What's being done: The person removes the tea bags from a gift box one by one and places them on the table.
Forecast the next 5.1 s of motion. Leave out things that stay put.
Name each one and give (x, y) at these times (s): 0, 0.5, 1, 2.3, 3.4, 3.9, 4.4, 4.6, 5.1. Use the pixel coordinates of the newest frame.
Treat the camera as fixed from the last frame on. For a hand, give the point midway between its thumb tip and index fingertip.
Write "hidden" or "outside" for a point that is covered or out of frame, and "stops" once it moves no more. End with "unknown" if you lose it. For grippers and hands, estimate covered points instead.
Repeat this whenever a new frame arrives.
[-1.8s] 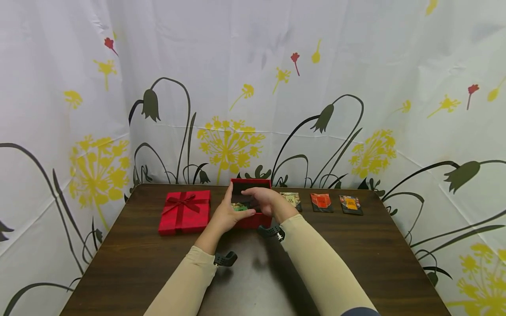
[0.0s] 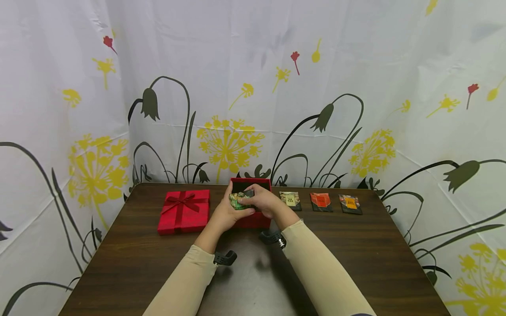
green tea bag: (240, 200) (242, 197) (248, 189) (284, 213) (328, 227) (328, 229) (324, 230) stops
right hand: (232, 196) (232, 199) (240, 190) (278, 210) (323, 223) (321, 225) (317, 226) stops

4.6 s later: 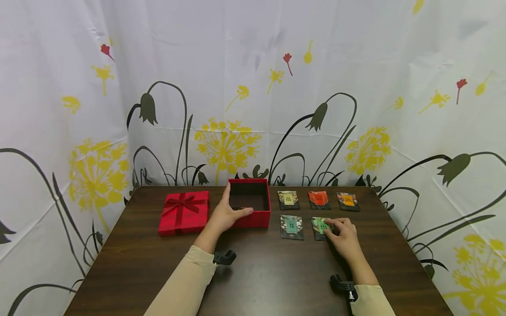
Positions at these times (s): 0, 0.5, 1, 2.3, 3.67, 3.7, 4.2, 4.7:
right hand: (314, 224) (315, 224) (317, 221) (274, 201) (241, 187) (241, 187) (235, 188) (231, 193)

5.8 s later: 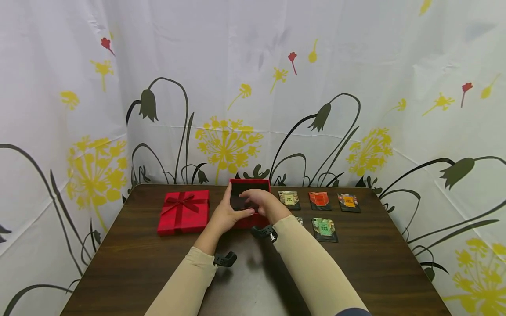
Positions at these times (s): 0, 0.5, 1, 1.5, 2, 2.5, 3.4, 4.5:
pinkish-red tea bag: hidden hidden (238, 202) (240, 196) (245, 187) (260, 197) (291, 225) (350, 231)
right hand: (231, 197) (229, 206) (233, 198) (232, 191) (240, 183) (254, 191) (287, 218) (342, 231)

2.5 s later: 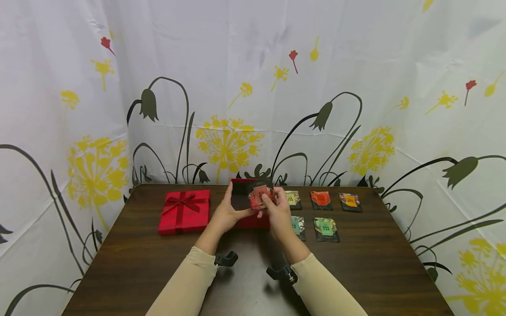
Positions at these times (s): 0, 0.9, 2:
pinkish-red tea bag: (261, 197) (293, 225) (351, 230)
right hand: (255, 191) (288, 218) (344, 231)

